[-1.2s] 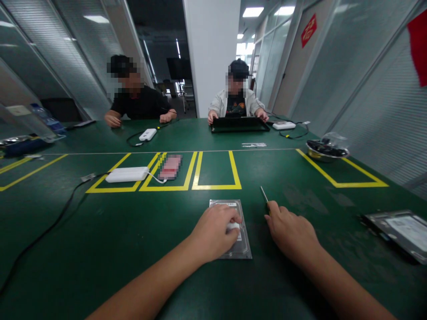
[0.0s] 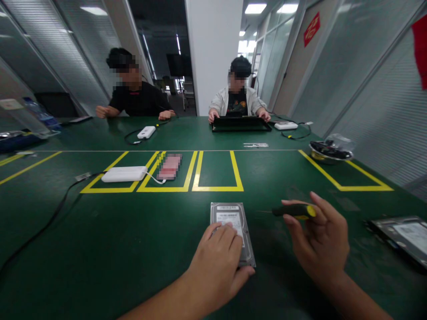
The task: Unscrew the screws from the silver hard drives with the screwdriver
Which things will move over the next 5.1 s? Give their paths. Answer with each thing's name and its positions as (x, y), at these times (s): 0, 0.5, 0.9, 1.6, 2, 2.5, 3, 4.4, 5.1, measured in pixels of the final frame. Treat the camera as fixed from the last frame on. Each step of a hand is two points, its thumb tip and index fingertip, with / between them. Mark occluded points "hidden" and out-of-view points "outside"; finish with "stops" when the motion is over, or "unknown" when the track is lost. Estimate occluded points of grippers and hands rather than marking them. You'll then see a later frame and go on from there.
black and yellow screwdriver: (292, 211) (295, 212) (290, 215) (281, 220) (277, 217) (273, 215) (268, 212) stops

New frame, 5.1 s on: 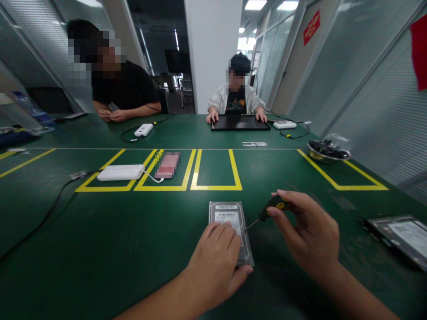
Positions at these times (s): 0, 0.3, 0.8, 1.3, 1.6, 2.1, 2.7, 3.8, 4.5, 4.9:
black and yellow screwdriver: (269, 210) (269, 210) (269, 212) (263, 215) (260, 214) (261, 211) (262, 212) stops
left hand: (251, 270)/(243, 246) (250, 270)/(243, 246) (250, 268)/(243, 245) (250, 269)/(242, 245) (250, 269)/(243, 245) (250, 268)/(243, 245) (250, 270)/(244, 246) (242, 243)/(243, 233) (241, 236)/(245, 229) (242, 238)/(244, 229)
right hand: (271, 208)/(276, 194) (271, 208)/(277, 193) (269, 213)/(276, 199) (274, 217)/(265, 204) (268, 211)/(260, 201) (269, 210)/(259, 194) (268, 212)/(264, 198) (275, 216)/(264, 201) (272, 217)/(263, 202) (267, 218)/(265, 203)

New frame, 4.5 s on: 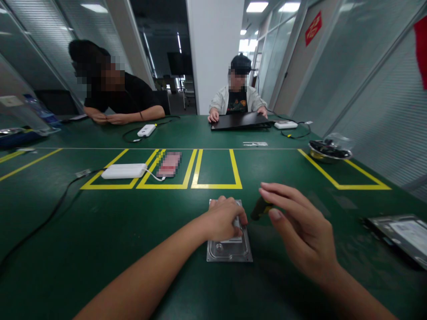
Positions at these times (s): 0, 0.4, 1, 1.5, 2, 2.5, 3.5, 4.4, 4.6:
right hand: (269, 212)/(260, 196) (264, 212)/(262, 197) (264, 204)/(260, 192) (259, 208)/(258, 190) (266, 205)/(258, 192) (265, 205)/(264, 192) (265, 207)/(264, 194) (262, 210)/(263, 195) (265, 207)/(261, 193)

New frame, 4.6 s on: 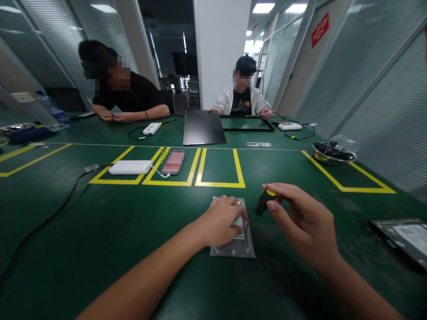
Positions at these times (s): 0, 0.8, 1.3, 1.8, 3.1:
black and yellow screwdriver: (263, 203) (265, 205) (300, 201) (295, 213) (290, 207)
left hand: (242, 229)/(247, 221) (206, 206)/(206, 204) (216, 219)/(210, 201) (215, 268)/(208, 196) (211, 266)/(212, 207)
right hand: (270, 203)/(266, 189) (269, 204)/(271, 188) (300, 201)/(305, 199) (292, 213)/(295, 211) (289, 212)/(294, 207)

